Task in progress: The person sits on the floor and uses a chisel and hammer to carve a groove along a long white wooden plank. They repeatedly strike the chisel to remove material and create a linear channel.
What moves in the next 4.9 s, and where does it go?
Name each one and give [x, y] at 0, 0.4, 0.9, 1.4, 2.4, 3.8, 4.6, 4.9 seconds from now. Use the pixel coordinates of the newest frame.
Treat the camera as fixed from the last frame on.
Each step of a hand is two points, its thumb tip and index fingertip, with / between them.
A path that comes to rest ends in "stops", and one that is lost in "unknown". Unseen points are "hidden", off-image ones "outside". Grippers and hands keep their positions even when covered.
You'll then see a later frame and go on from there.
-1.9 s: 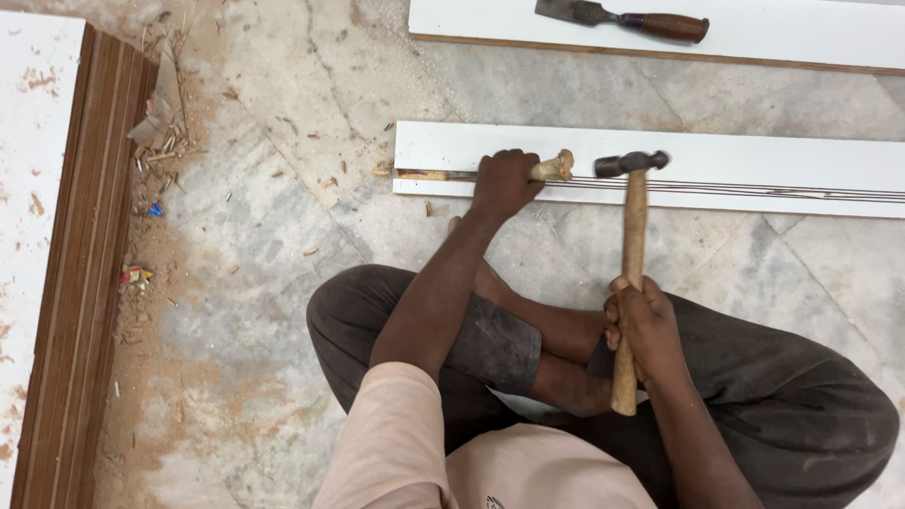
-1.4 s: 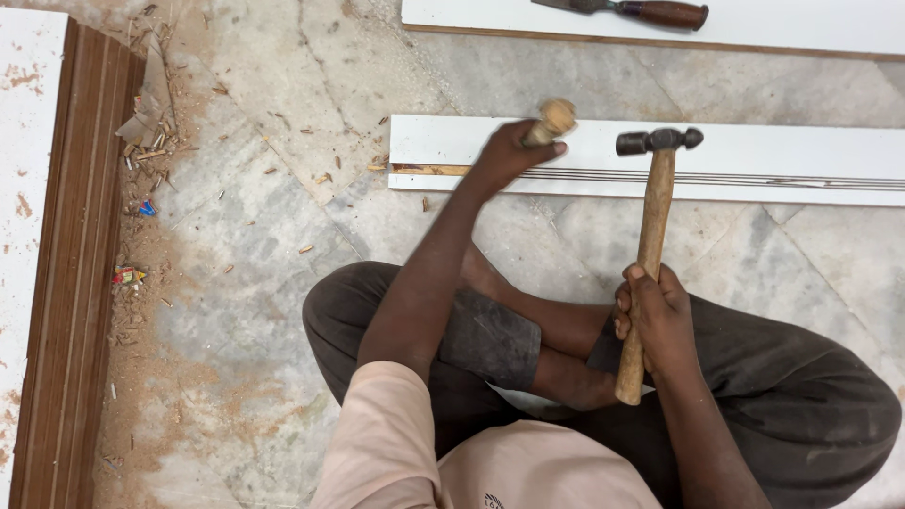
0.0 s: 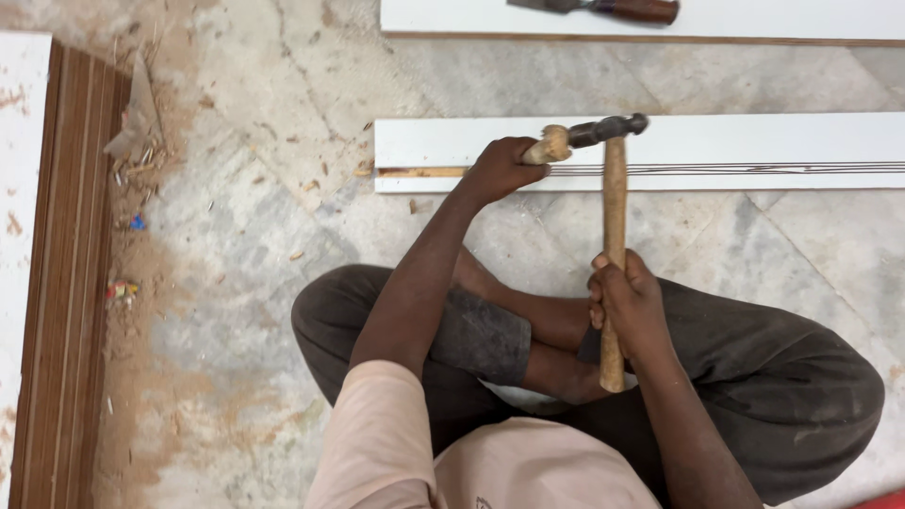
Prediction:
ball-peen hammer with wooden handle: [615, 226] [622, 234] [621, 233] [619, 236] [624, 238] [633, 205] [821, 141] [657, 211]
chisel with pale wooden handle: [523, 157] [519, 172] [402, 124] [498, 135] [531, 132] [530, 139] stops
left hand: [546, 173]/[544, 158] [537, 190]/[536, 177] [433, 127]/[425, 118] [539, 129]/[525, 139] [559, 143]/[551, 138] [558, 154]/[551, 150] [552, 160]/[547, 152] [557, 162]/[549, 151]
right hand: [597, 260]/[594, 272] [606, 257]/[603, 270] [605, 256]/[601, 269] [604, 257]/[601, 270] [609, 260]/[602, 274] [628, 249]/[643, 263] [705, 237]/[702, 241] [640, 245]/[642, 261]

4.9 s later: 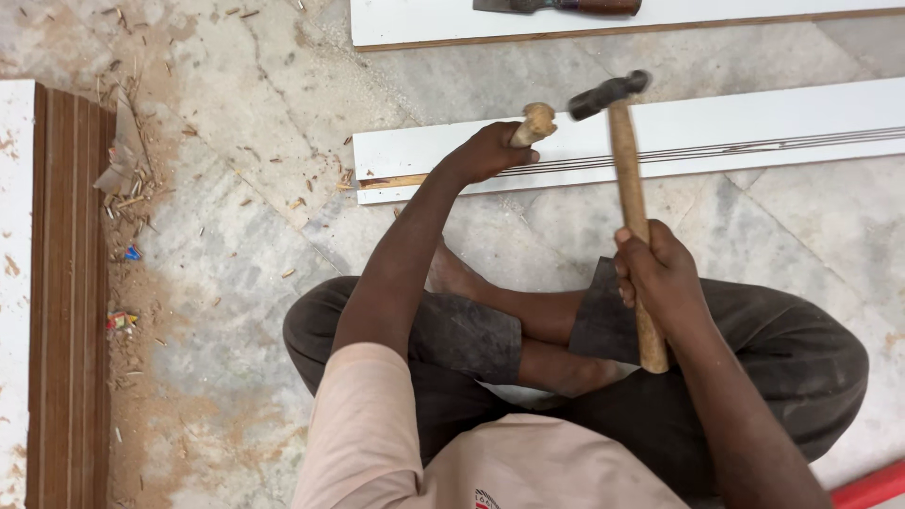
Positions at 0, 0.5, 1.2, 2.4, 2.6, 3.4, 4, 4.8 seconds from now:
ball-peen hammer with wooden handle: [632, 198] [652, 222] [642, 213] [649, 206] [650, 208] [623, 233] [665, 216] [635, 221]
chisel with pale wooden handle: [512, 143] [487, 121] [540, 170] [543, 163] [539, 161] [531, 162] [527, 156] [519, 163]
left hand: [536, 159]/[529, 148] [511, 135]/[499, 122] [569, 183]/[559, 176] [570, 168]/[560, 154] [559, 165]/[551, 152] [553, 168]/[552, 153] [545, 160]/[543, 142] [535, 170]/[537, 153]
right hand: [618, 232]/[622, 248] [636, 244]/[631, 260] [628, 237]/[624, 255] [636, 233]/[629, 248] [637, 235]/[630, 250] [602, 260]/[603, 274] [634, 250]/[628, 264] [607, 251]/[598, 261]

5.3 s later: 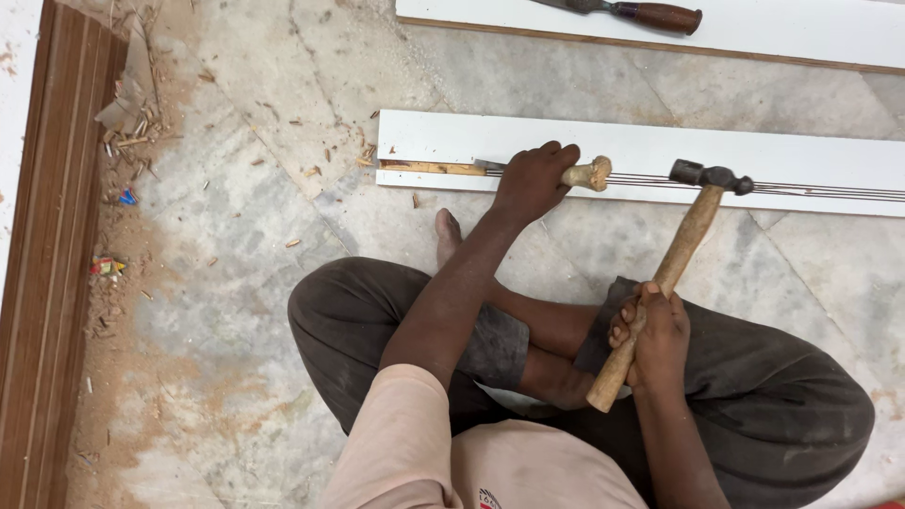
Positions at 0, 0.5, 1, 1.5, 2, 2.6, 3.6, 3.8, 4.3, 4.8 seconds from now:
ball-peen hammer with wooden handle: [677, 257] [670, 252] [634, 262] [702, 252] [671, 241] [676, 244] [676, 223] [634, 250] [674, 239] [722, 240]
chisel with pale wooden handle: [546, 173] [541, 170] [537, 169] [536, 163] [535, 161] stops
left hand: [565, 183]/[569, 164] [562, 179]/[563, 161] [557, 176]/[557, 159] [555, 168]/[553, 151] [554, 168]/[553, 150] [546, 172]/[544, 158] [551, 160]/[548, 143] [551, 162]/[548, 144] [550, 168]/[551, 151] [546, 163]/[546, 145]
right hand: [651, 281]/[638, 293] [644, 277]/[632, 291] [611, 290]/[607, 298] [666, 281]/[652, 289] [631, 276]/[625, 289] [646, 271]/[634, 285] [637, 269]/[631, 277] [618, 279]/[613, 295] [634, 274]/[626, 283] [690, 273]/[676, 286]

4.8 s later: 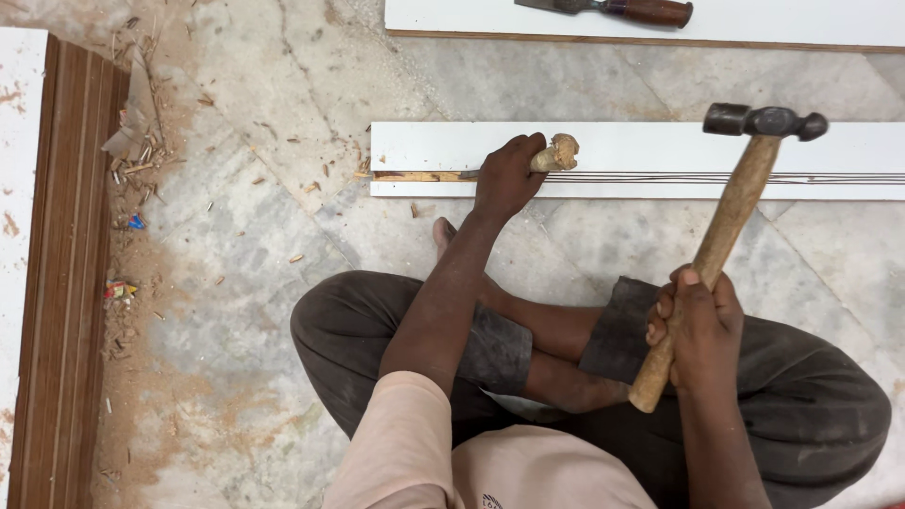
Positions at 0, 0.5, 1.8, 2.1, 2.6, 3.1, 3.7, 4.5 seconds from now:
ball-peen hammer with wooden handle: [721, 233] [635, 233] [613, 264] [644, 258] [621, 263] [603, 268] stops
chisel with pale wooden handle: [525, 165] [525, 165] [506, 173] [506, 177] [371, 137] [482, 137] [536, 138] [540, 140]
left hand: [542, 166]/[541, 149] [543, 168]/[541, 144] [533, 183]/[535, 164] [528, 183]/[530, 167] [400, 129]/[384, 110] [520, 129]/[507, 136] [571, 143]/[560, 130] [573, 147]/[563, 139]
right hand: [691, 268]/[677, 282] [617, 264]/[613, 279] [602, 287]/[597, 300] [626, 277]/[617, 291] [607, 281]/[601, 295] [591, 287]/[587, 299] stops

